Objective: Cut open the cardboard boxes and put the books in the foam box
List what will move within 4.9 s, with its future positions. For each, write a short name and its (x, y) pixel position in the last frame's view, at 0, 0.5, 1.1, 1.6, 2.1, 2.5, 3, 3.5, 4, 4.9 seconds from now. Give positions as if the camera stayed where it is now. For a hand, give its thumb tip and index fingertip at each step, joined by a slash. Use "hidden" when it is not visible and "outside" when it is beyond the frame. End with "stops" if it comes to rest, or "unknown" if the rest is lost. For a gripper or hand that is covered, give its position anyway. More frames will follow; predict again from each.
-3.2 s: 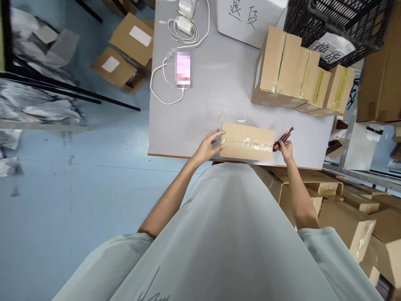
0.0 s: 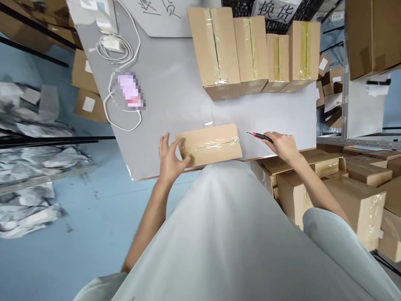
small taped cardboard box: (209, 145) (212, 142) (246, 129) (236, 135) (234, 136) (234, 136) (238, 137) (243, 141) (243, 141) (233, 139)
red and black utility knife: (263, 137) (260, 142) (244, 145) (227, 150) (224, 150) (220, 152) (221, 159) (230, 164) (234, 171) (265, 139)
left hand: (195, 153)/(186, 137) (229, 141)/(236, 121) (224, 141)/(214, 112) (210, 133)/(210, 121) (212, 133)/(212, 121) (213, 132)/(212, 120) (215, 136)/(214, 126) (222, 139)/(220, 131) (220, 138)/(219, 129) (222, 164)/(204, 123)
right hand: (263, 140)/(264, 137) (261, 145)/(257, 146) (246, 152)/(244, 141) (230, 158)/(229, 144) (226, 160)/(227, 144) (222, 161)/(226, 145) (223, 166)/(227, 152) (234, 173)/(234, 158) (238, 186)/(238, 170) (263, 145)/(262, 144)

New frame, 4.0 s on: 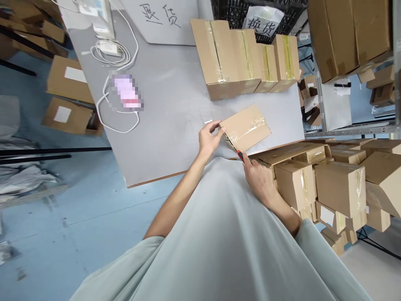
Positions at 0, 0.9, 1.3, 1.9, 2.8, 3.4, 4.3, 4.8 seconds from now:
small taped cardboard box: (245, 130) (237, 128) (231, 125) (222, 130) (220, 130) (220, 131) (221, 131) (224, 132)
red and black utility knife: (241, 156) (264, 127) (260, 129) (254, 134) (246, 131) (250, 142) (249, 135) (249, 138)
left hand: (225, 128)/(222, 121) (229, 150)/(210, 115) (245, 125)/(246, 108) (235, 114)/(236, 109) (234, 116)/(236, 109) (236, 116)/(238, 109) (237, 117)/(239, 110) (239, 119)/(241, 114)
right hand: (247, 168)/(245, 155) (264, 131)/(262, 132) (259, 133)/(254, 134) (256, 139)/(253, 130) (248, 142)/(250, 129) (254, 153)/(254, 140) (253, 146)/(251, 131) (253, 154)/(253, 139)

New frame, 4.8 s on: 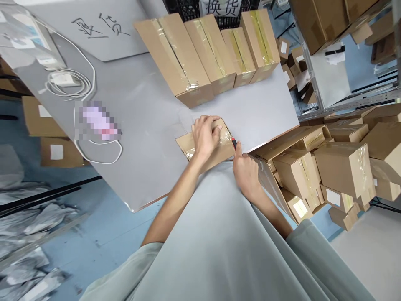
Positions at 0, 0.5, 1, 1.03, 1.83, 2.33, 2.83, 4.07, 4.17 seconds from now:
red and black utility knife: (235, 145) (246, 146) (242, 134) (241, 134) (240, 154) (237, 148) (241, 159) (233, 123) hidden
left hand: (219, 126)/(221, 120) (219, 127)/(223, 125) (226, 135)/(223, 126) (226, 135)/(223, 126) (226, 141)/(224, 126) (227, 141)/(224, 126) (230, 140)/(226, 126) (182, 156)/(170, 148) (185, 155)/(174, 147)
right hand: (242, 161)/(240, 144) (246, 159)/(245, 143) (236, 144)/(233, 142) (236, 144)/(233, 142) (243, 162)/(243, 149) (240, 163)/(239, 145) (248, 172)/(246, 157) (232, 130)/(231, 129) unknown

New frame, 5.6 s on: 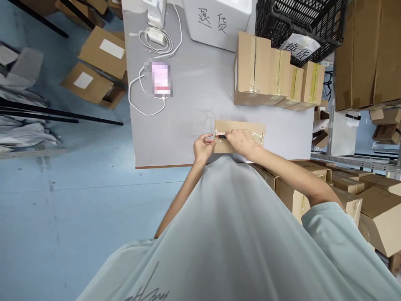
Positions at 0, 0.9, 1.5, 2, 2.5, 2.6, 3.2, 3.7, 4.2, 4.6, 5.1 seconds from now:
small taped cardboard box: (239, 137) (246, 142) (242, 142) (237, 141) (236, 141) (238, 142) (252, 139) (261, 131) (253, 132) stops
red and black utility knife: (223, 136) (246, 142) (278, 149) (264, 140) (263, 140) (265, 140) (280, 142) (264, 141) (250, 149) (241, 146) (239, 145)
left hand: (216, 140)/(213, 136) (223, 144)/(222, 140) (218, 140)/(217, 137) (216, 138)/(209, 142) (231, 139)/(232, 134) (248, 145)/(249, 142) (259, 155)/(257, 146) (246, 139)/(238, 137) (235, 125)/(234, 118) (234, 126)/(235, 119) (233, 128)/(237, 122)
right hand: (230, 141)/(229, 140) (250, 147)/(247, 146) (283, 151)/(280, 150) (260, 142)/(259, 147) (260, 143)/(258, 147) (261, 143)/(259, 146) (278, 146)/(272, 148) (263, 148)/(258, 146) (250, 154)/(248, 144) (242, 153)/(241, 140) (236, 155)/(237, 141)

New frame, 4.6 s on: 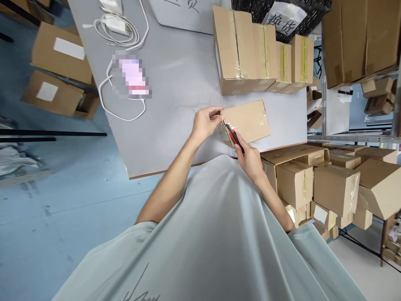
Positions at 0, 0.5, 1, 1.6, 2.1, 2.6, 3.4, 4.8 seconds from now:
red and black utility knife: (235, 139) (232, 138) (253, 155) (276, 134) (270, 120) (273, 124) hidden (282, 136)
left hand: (224, 118)/(224, 110) (225, 120)/(227, 113) (224, 118)/(226, 108) (261, 126)/(264, 120) (259, 126)/(262, 118) (259, 129)/(262, 122) (258, 129)/(260, 123) (261, 127)/(265, 121)
right hand: (237, 146)/(234, 132) (232, 149)/(231, 134) (253, 163)/(252, 147) (275, 142)/(276, 130) (268, 133)/(269, 117) (275, 141)/(272, 121) unknown

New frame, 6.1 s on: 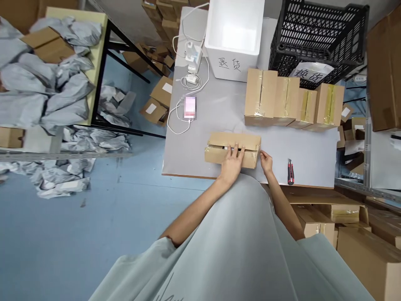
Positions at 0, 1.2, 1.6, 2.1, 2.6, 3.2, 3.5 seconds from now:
small taped cardboard box: (233, 150) (236, 159) (239, 153) (240, 148) (237, 152) stops
left hand: (236, 160)/(244, 146) (216, 175)/(218, 178) (224, 175)/(224, 176) (227, 157)/(226, 149) (199, 152)/(200, 147) (229, 161)/(239, 143) (230, 160)/(234, 140)

